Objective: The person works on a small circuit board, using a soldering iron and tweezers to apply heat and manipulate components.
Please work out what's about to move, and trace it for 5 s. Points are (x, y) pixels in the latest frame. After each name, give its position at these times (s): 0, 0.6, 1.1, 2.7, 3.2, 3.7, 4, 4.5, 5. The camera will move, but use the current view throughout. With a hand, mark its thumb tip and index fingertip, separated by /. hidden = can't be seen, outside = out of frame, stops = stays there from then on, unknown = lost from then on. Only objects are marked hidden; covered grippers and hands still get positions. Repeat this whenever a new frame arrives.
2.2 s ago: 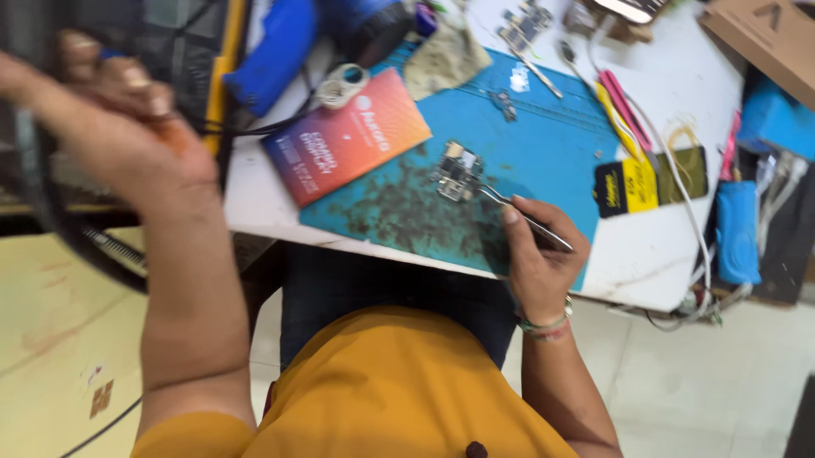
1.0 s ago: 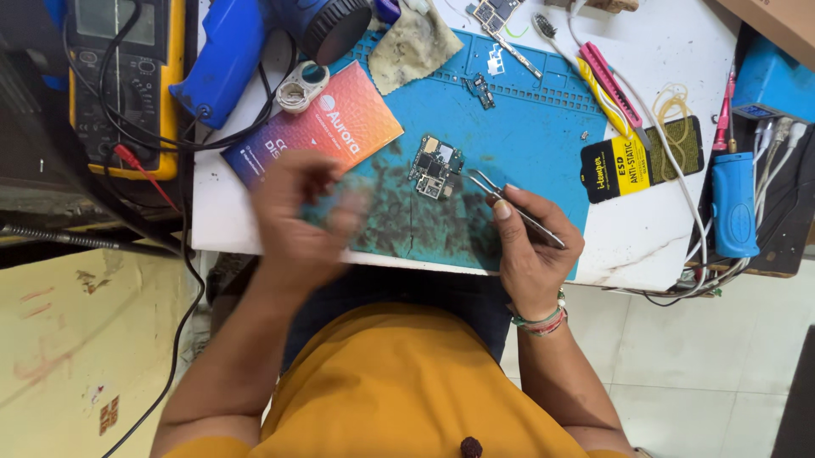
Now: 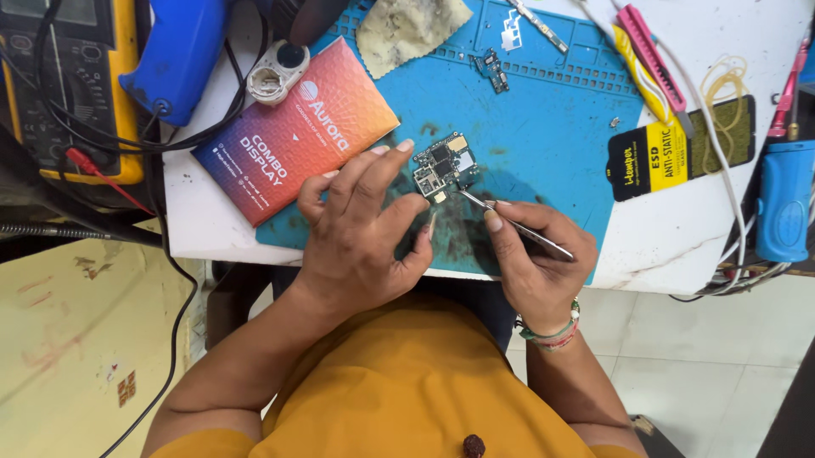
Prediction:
curved metal tweezers: (517, 226) (514, 227) (512, 228) (547, 227) (545, 228) (547, 232) (578, 226) (631, 172) (619, 176)
white flux syringe: hidden hidden hidden hidden hidden hidden (513, 82) (482, 86) (476, 96)
stained beige cloth: (410, 29) (410, 29) (410, 29) (410, 29) outside outside stops
right hand: (495, 215)/(503, 205) (493, 217)/(500, 205) (490, 217)/(497, 205) (523, 220)/(535, 203) (521, 222)/(533, 204) (531, 225)/(544, 207) (551, 220)/(569, 189) (600, 157)/(620, 145) (578, 155)/(613, 140)

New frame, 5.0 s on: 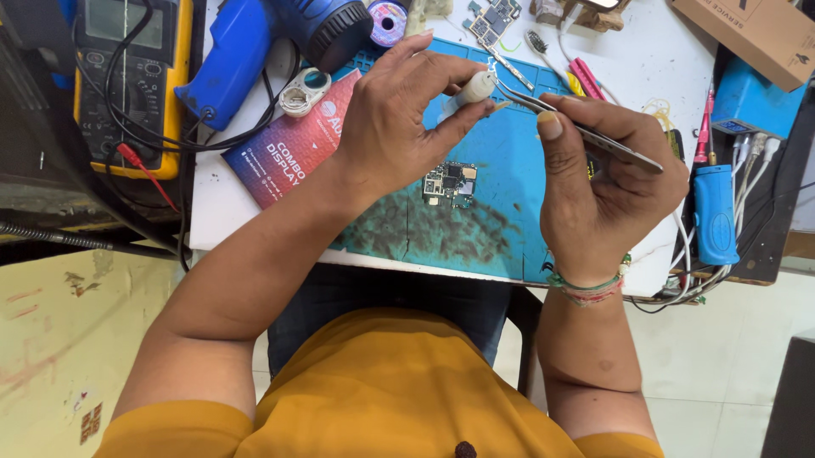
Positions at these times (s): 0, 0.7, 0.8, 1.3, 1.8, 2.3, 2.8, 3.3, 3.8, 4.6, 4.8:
curved metal tweezers: (579, 130) (579, 125) (578, 124) (592, 125) (589, 144) (563, 161) (582, 155) (571, 146) (564, 156) (588, 184) (576, 187)
left hand: (490, 107)/(476, 75) (488, 108)/(475, 75) (488, 107)/(476, 73) (490, 107)/(480, 68) (468, 106)/(484, 67) (464, 100)/(477, 79) (464, 101)/(462, 93) (464, 99)/(480, 85) (452, 101)/(491, 77) (442, 88)/(470, 62) (434, 94)/(463, 61)
right hand: (549, 114)/(573, 106) (546, 106)/(567, 100) (545, 103)/(565, 97) (560, 110)/(579, 105) (555, 124)/(577, 119) (533, 138)/(548, 140) (554, 138)/(566, 143) (540, 128)/(555, 132) (533, 133)/(549, 136) (572, 175)/(590, 169) (566, 181)/(578, 174)

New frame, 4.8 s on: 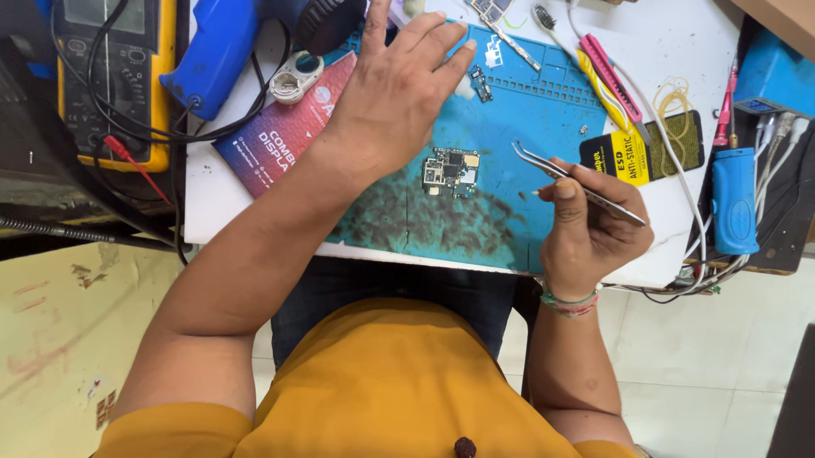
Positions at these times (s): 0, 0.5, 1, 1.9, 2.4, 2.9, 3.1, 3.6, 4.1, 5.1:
curved metal tweezers: (579, 186) (517, 226) (483, 228) (475, 229) (473, 228) (475, 229) (478, 231) (476, 229) (477, 232) (489, 233)
white flux syringe: (460, 81) (437, 48) stops
left hand: (432, 84)/(462, 49) (430, 192)/(445, 131) (426, 209)/(424, 150) (433, 205)/(427, 145) (433, 205)/(425, 147) (434, 206)/(423, 147) (434, 206)/(422, 149) (434, 206)/(415, 157) (433, 208)/(414, 160) (434, 218)/(431, 169)
right hand: (568, 180)/(581, 171) (505, 217)/(518, 207) (469, 215)/(479, 208) (467, 218)/(475, 212) (465, 219)/(472, 211) (467, 217)/(474, 212) (468, 217)/(475, 213) (466, 216)/(474, 213) (463, 218)/(473, 215) (477, 220)/(489, 216)

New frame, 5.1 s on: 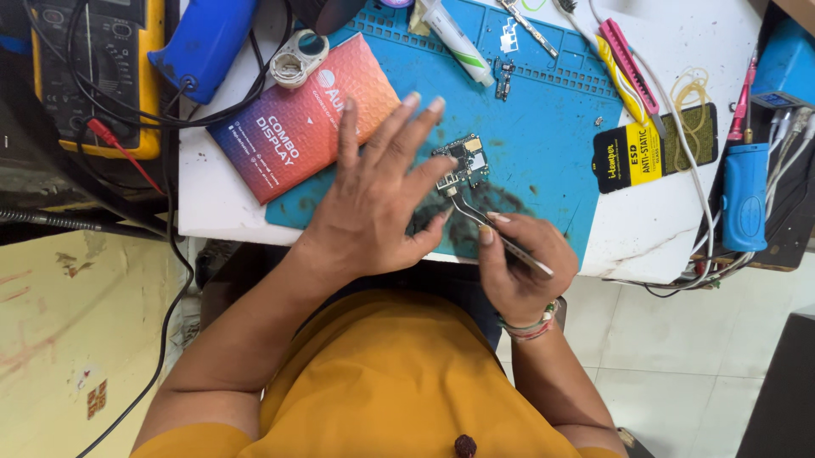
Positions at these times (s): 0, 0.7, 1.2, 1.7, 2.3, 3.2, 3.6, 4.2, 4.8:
curved metal tweezers: (502, 238) (583, 230) (558, 243) (564, 257) (550, 266) (442, 231) (530, 228) (539, 171) (533, 213)
small phone circuit board: (461, 163) (459, 165) (459, 165) (459, 165) (459, 165) (464, 173) (467, 178) (465, 151) (465, 151)
black hot air gun with yellow collar: hidden hidden hidden hidden hidden (419, 216) (290, 223) (364, 66) (376, 66)
left hand: (444, 221)/(442, 168) (420, 180)/(424, 156) (314, 171)/(298, 178) outside outside (380, 329)/(352, 267) (231, 293)/(228, 230) outside/(373, 24) (412, 23)/(393, 62)
right hand: (488, 223)/(502, 221) (582, 223)/(576, 219) (557, 230)/(551, 224) (592, 269)/(563, 236) (546, 278)/(543, 248) (407, 236)/(405, 236) (475, 229)/(491, 228) (488, 187)/(516, 161) (522, 202)/(531, 181)

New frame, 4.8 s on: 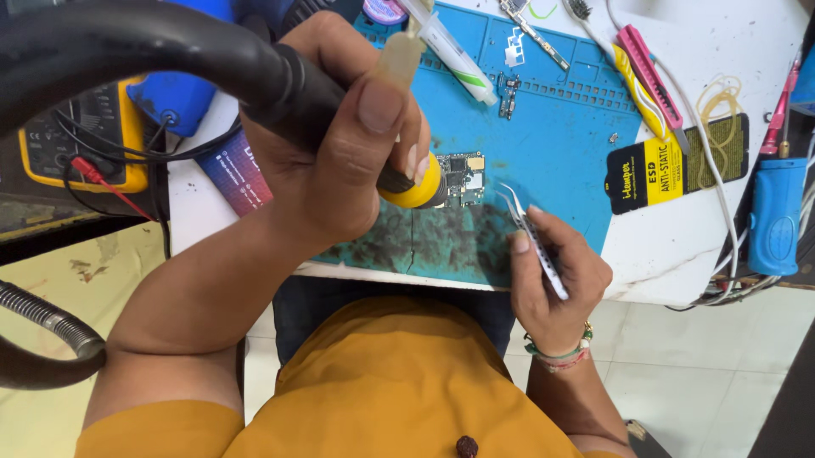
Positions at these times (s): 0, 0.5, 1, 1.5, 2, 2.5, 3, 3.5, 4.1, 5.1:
curved metal tweezers: (535, 243) (520, 250) (513, 249) (512, 253) (507, 250) stops
left hand: (385, 96)/(372, 121) (390, 100)/(379, 122) (402, 112)/(388, 128) (408, 113)/(389, 129) (402, 113)/(388, 129) (412, 110)/(394, 128) (410, 108)/(393, 128) (411, 107)/(393, 124) (411, 114)/(393, 131) (413, 114)/(393, 131)
right hand: (524, 230)/(533, 209) (508, 241)/(521, 226) (499, 240)/(510, 233) (495, 241)/(504, 237) (490, 238)/(500, 234) stops

